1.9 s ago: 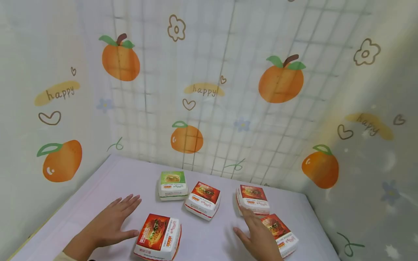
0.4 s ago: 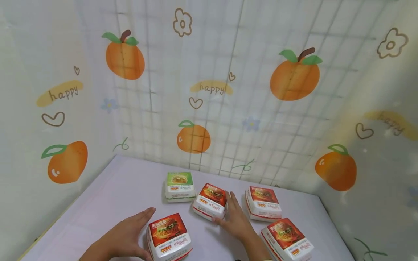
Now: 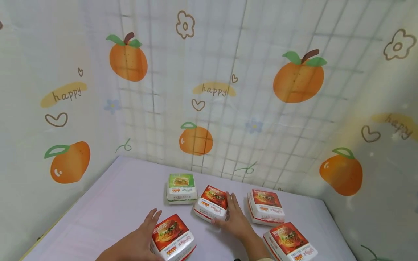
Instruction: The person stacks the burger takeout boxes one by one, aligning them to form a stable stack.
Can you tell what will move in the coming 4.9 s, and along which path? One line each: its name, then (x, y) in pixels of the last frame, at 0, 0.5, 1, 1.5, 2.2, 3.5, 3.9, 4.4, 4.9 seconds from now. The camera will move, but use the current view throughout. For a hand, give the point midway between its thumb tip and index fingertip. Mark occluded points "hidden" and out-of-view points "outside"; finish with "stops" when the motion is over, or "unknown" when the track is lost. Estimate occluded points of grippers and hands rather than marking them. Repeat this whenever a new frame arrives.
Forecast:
red and white burger box: (173, 239) (180, 235) (179, 235) (181, 235) (184, 229) (199, 211) (206, 204) (209, 199) (212, 199)
red and white burger box: (212, 204) (213, 203) (212, 203) (215, 204) (217, 207) (221, 214) (216, 222) (212, 222) (210, 225)
left hand: (179, 229) (188, 229) (184, 226) (187, 228) (188, 221) (202, 204) (210, 198) (213, 194) (216, 193)
right hand: (232, 203) (232, 201) (230, 199) (233, 202) (236, 205) (236, 209) (236, 210) (235, 210) (232, 210)

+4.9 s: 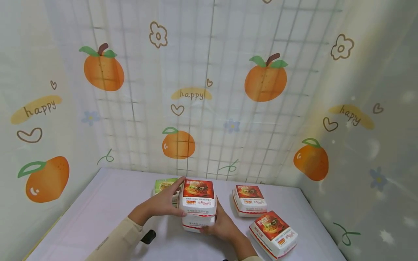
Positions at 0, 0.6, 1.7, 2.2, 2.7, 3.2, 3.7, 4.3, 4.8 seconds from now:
left hand: (201, 191) (203, 192) (206, 195) (207, 196) (204, 197) (197, 195) (189, 188) (178, 186) (176, 187)
right hand: (218, 207) (221, 206) (224, 204) stops

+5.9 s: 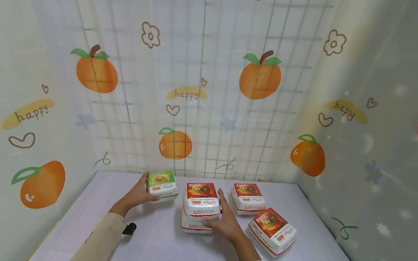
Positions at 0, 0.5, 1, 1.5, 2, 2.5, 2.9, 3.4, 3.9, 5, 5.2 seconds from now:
green and white burger box: (163, 185) (164, 176) (164, 173) (168, 170) (175, 168) (189, 173) (198, 174) (201, 174) (203, 180) (204, 183) (203, 184)
left hand: (170, 181) (170, 174) (171, 172) (175, 169) (183, 166) (195, 168) (203, 169) (205, 168) (209, 170) (208, 179) (206, 180)
right hand: (224, 201) (225, 200) (225, 201) (227, 199) (226, 196) (228, 194) (228, 189) (226, 186) (229, 183) stops

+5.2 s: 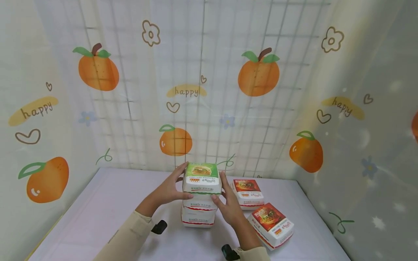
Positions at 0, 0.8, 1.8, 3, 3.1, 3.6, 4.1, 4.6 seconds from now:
right hand: (229, 179) (229, 181) (228, 181) (232, 184) (234, 184) (248, 188) (269, 193) (274, 203)

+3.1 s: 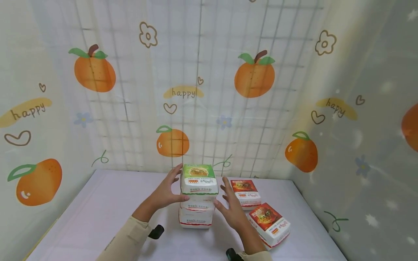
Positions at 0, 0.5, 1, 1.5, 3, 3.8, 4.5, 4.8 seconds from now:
red and white burger box: (268, 225) (268, 225) (268, 225) (265, 226) (255, 225) (253, 221) (254, 214) (253, 215)
right hand: (231, 184) (245, 188) (265, 193) (271, 203) (272, 219) (272, 217) (272, 212) (269, 211)

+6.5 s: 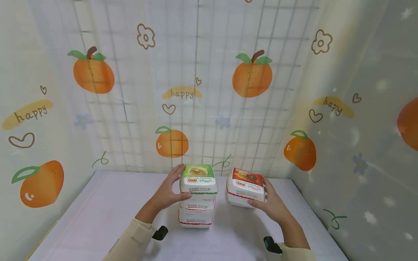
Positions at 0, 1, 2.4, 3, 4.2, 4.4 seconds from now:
red and white burger box: (246, 186) (238, 167) (211, 158) (205, 159) (201, 161) (200, 163)
left hand: (203, 177) (203, 176) (200, 169) (201, 165) stops
right hand: (265, 183) (257, 166) (234, 156) (226, 156) (222, 161) (222, 162)

